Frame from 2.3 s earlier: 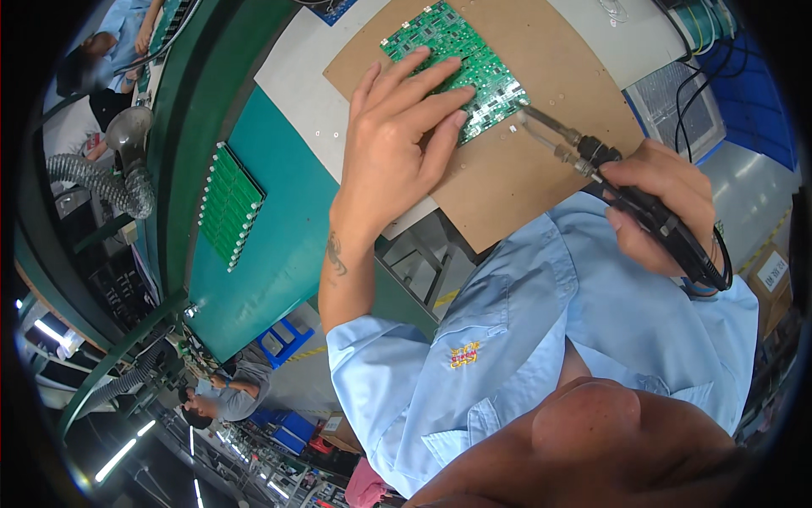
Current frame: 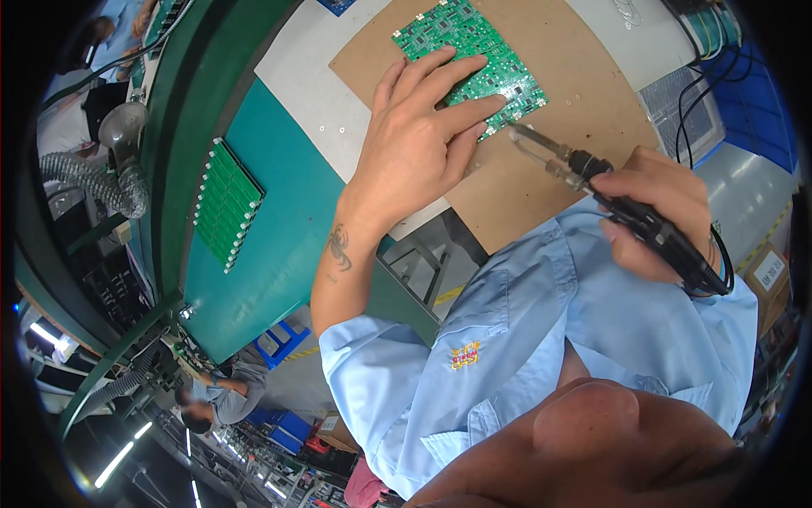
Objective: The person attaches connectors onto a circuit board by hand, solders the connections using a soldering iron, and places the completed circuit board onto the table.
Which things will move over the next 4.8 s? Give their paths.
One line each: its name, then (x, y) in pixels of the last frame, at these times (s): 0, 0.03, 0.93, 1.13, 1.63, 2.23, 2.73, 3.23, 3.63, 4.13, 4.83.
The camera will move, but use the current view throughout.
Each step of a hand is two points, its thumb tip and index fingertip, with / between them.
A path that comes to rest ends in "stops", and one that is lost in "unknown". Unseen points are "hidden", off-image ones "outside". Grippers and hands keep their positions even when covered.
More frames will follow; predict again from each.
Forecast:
green circuit board: (469, 69) (469, 69) (469, 69) (474, 66) (466, 70) (408, 79) (395, 133) (423, 135) (428, 137) (418, 105) (461, 64)
black soldering iron: (625, 207) (632, 201) outside stops
small white connector: (529, 131) (529, 131) (529, 131) (529, 131) (529, 131) (500, 118) (454, 101) (373, 131) (376, 145) (458, 121) (532, 86)
left hand: (473, 130)/(494, 112) (474, 129)/(494, 111) (476, 122)/(484, 81) (489, 132)/(443, 43) (476, 153)/(420, 34) (472, 168)/(355, 49) (324, 236)/(421, 79) (346, 212)/(446, 85) (367, 213)/(445, 86) (485, 187)/(401, 77) (512, 127)/(413, 44)

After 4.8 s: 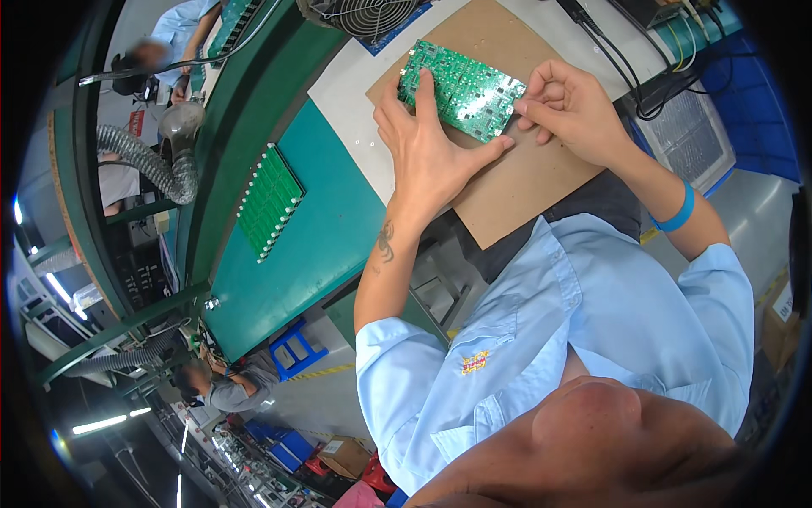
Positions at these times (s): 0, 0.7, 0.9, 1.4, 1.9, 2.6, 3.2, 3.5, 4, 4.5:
right hand: (523, 112)/(528, 100) (521, 115)/(521, 75) (527, 115)/(524, 74) (547, 107)/(538, 90) (550, 101)/(537, 84) (543, 107)/(527, 88) (537, 106)/(524, 87) (536, 107)/(524, 89) (570, 102)/(557, 76) (549, 116)/(541, 105)

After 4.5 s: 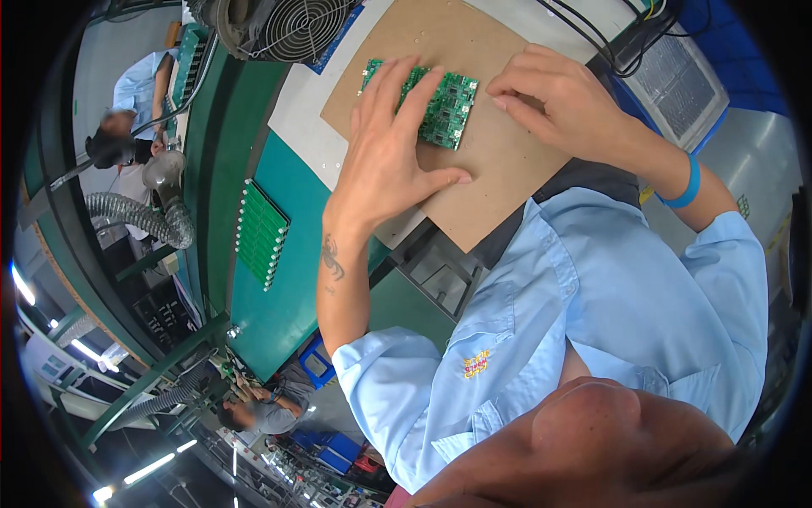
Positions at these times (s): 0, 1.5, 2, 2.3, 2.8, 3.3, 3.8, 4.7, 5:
left hand: (454, 172)/(445, 84) (463, 168)/(422, 80) unknown
right hand: (511, 98)/(499, 89) (484, 91)/(469, 85) (484, 90)/(469, 84) (484, 91)/(468, 83) (481, 92)/(467, 84) (485, 94)/(470, 85) (489, 95)/(475, 86) (503, 100)/(484, 90) (500, 96)/(481, 89)

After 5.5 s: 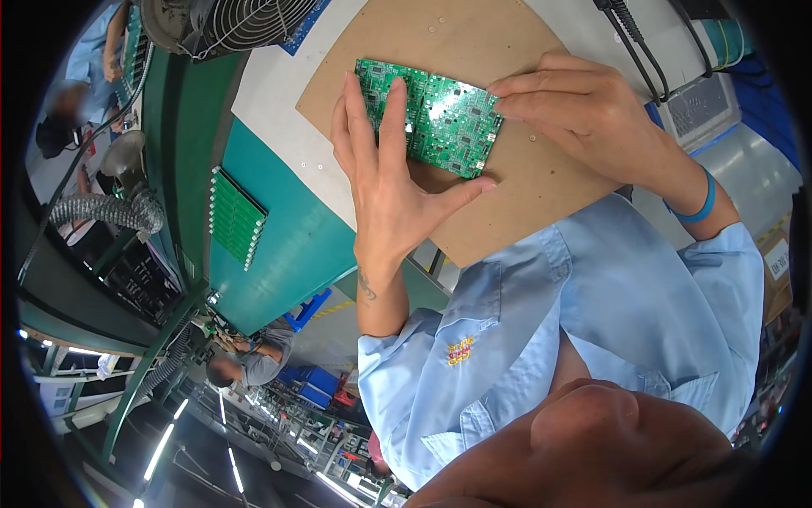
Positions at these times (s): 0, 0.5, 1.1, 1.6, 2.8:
green circuit board: (428, 117) (429, 117) (430, 117) (415, 102) (400, 85)
black soldering iron: (614, 9) (614, 9) (614, 9) (614, 9) (666, 118)

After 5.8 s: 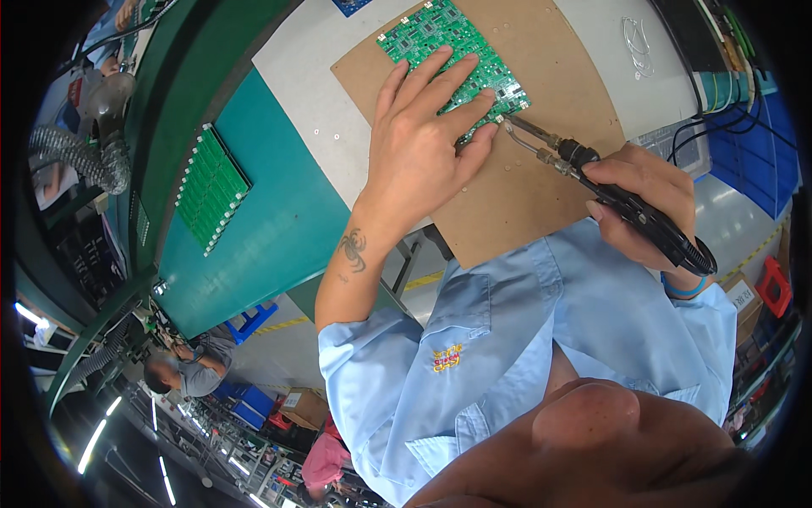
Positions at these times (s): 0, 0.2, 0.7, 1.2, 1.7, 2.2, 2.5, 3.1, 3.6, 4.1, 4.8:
green circuit board: (454, 67) (454, 67) (454, 67) (454, 67) (454, 67) (453, 68) (450, 67) (417, 93) (343, 67) (333, 86) (318, 92)
black soldering iron: (612, 193) (610, 190) (612, 190) (653, 132) (681, 82) (643, 80) (640, 73) (643, 72) (637, 63) (635, 62) (630, 63)

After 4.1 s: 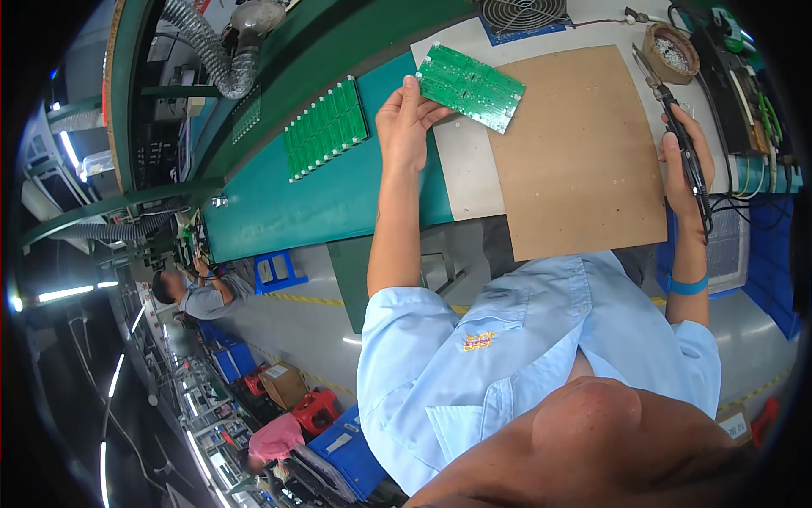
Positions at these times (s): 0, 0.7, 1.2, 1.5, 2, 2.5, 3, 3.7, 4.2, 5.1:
green circuit board: (469, 88) (457, 89) (355, 27) (357, 7) outside outside stops
black soldering iron: (679, 133) (674, 133) (670, 133) (673, 138) (671, 136) (710, 112) (688, 59) (683, 69) stops
left hand: (413, 81)/(424, 86) (406, 93)/(406, 91) (326, 42)/(328, 42) (344, 30)/(337, 29) (393, 9)/(381, 1) (426, 112)/(413, 95) (468, 187)/(457, 165) (496, 217)/(496, 209) (528, 227)/(532, 222) (511, 252)/(515, 231)
right hand: (666, 136)/(668, 110) (664, 138)/(666, 110) (657, 138)/(661, 109) (656, 139)/(660, 111) (655, 140)/(660, 110) (690, 99)/(698, 90) (711, 86)/(685, 74) (674, 195)/(678, 172) (665, 209)/(670, 193) (669, 229)/(669, 192)

